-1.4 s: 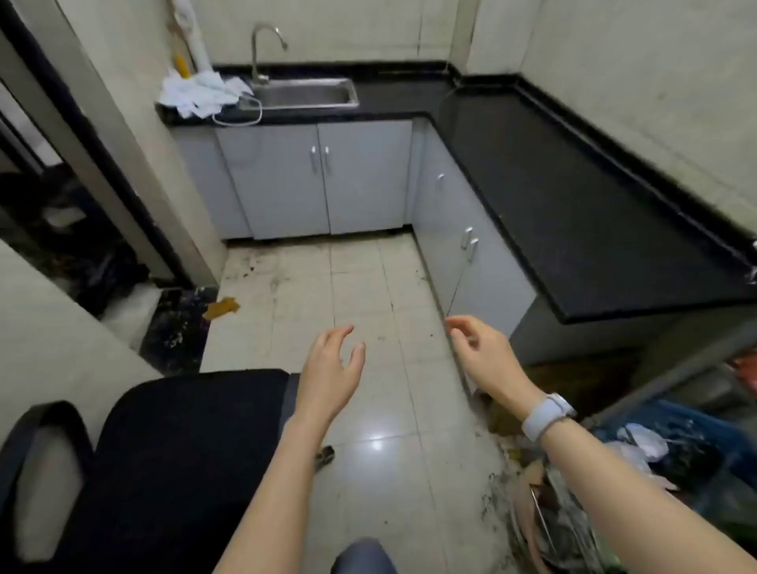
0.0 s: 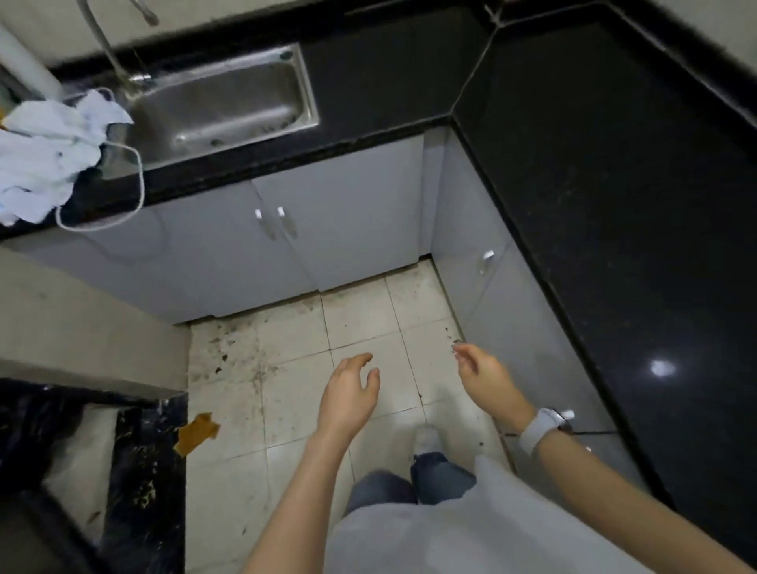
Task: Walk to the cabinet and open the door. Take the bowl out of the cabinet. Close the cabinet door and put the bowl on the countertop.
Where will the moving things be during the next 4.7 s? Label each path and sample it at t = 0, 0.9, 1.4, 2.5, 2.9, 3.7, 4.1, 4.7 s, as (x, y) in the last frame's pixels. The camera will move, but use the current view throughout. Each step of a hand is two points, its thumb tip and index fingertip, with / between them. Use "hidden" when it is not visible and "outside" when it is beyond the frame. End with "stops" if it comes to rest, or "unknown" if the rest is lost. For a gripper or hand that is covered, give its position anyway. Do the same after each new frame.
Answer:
grey cabinet door: (464, 237) (464, 237) (466, 247) (400, 184) (400, 184) (400, 184) (400, 184) (398, 190)
white bowl with red patterned rim: hidden hidden hidden (500, 232) (500, 232) (471, 231) (426, 227) (423, 216)
left hand: (373, 374)/(368, 358) (459, 240)/(469, 237) (462, 266)/(477, 260) (391, 207)/(404, 197) (448, 249)/(468, 233) (429, 239)/(440, 232) (386, 207)/(397, 201) (355, 204)/(368, 179)
right hand: (463, 363)/(454, 353) (495, 287)/(511, 309) (487, 285)/(505, 283) (430, 259)/(431, 255) (479, 259)/(478, 265) (458, 267)/(466, 265) (424, 276)/(432, 273) (427, 270)/(438, 270)

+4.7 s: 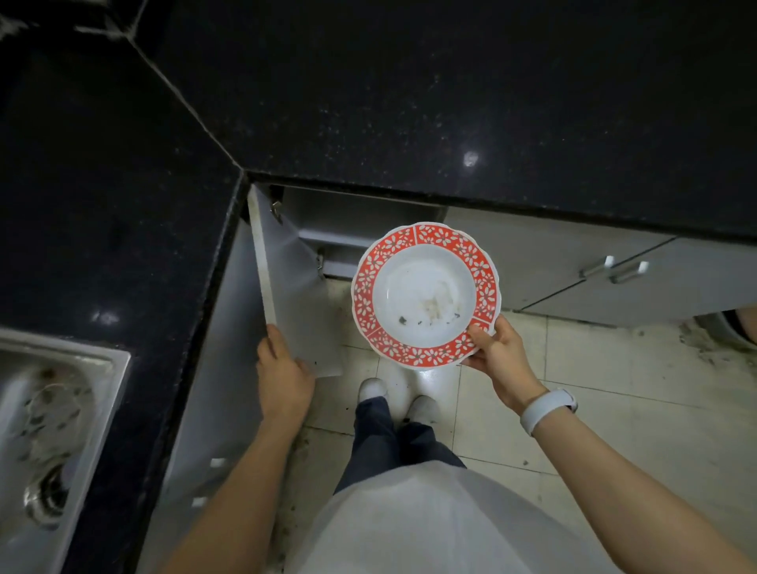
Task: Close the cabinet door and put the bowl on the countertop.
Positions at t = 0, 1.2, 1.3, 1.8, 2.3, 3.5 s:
grey cabinet door: (296, 290) (354, 221) (354, 221) hidden hidden hidden
white bowl with red patterned rim: (425, 295) (545, 260) (560, 262) outside outside outside
left hand: (300, 359)/(272, 324) (422, 267)/(419, 242) (435, 257)/(435, 236) (684, 179)/(688, 156) outside outside
right hand: (470, 322)/(469, 307) (573, 318)/(573, 304) (583, 320)/(584, 306) outside outside outside

